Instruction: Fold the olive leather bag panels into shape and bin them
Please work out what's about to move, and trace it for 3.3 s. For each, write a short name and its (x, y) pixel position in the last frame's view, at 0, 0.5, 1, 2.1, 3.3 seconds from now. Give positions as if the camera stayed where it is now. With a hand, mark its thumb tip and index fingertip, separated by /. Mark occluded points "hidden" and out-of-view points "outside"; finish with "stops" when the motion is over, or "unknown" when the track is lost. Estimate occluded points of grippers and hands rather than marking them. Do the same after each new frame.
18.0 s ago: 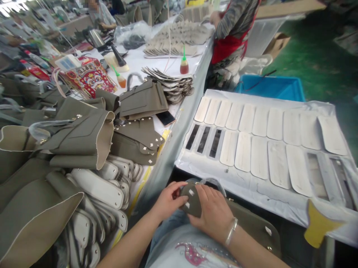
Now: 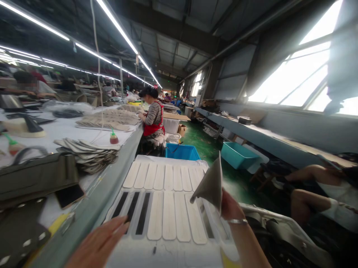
olive pocket insert with white oval top: (210, 186) outside outside outside outside
left hand: outside/(144, 226) outside/(137, 254) outside outside outside
right hand: (219, 188)/(212, 189) outside/(184, 225) outside outside unknown

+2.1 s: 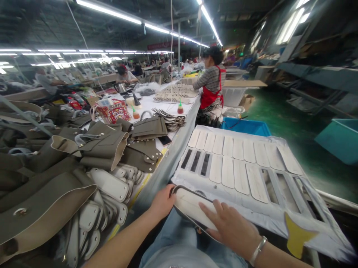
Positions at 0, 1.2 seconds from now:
olive leather bag body: (189, 222) (211, 232)
olive pocket insert with white oval top: (197, 208) (218, 214)
left hand: (174, 194)/(177, 187) (214, 219)/(228, 221)

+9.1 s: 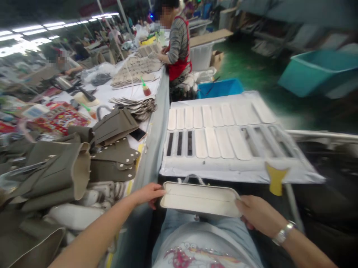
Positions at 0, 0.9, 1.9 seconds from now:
olive leather bag body: (199, 215) (191, 215) (190, 214)
olive pocket insert with white oval top: (200, 199) (192, 199) (192, 198)
left hand: (166, 192)/(159, 197) (218, 214)/(226, 201) (222, 227)/(225, 200)

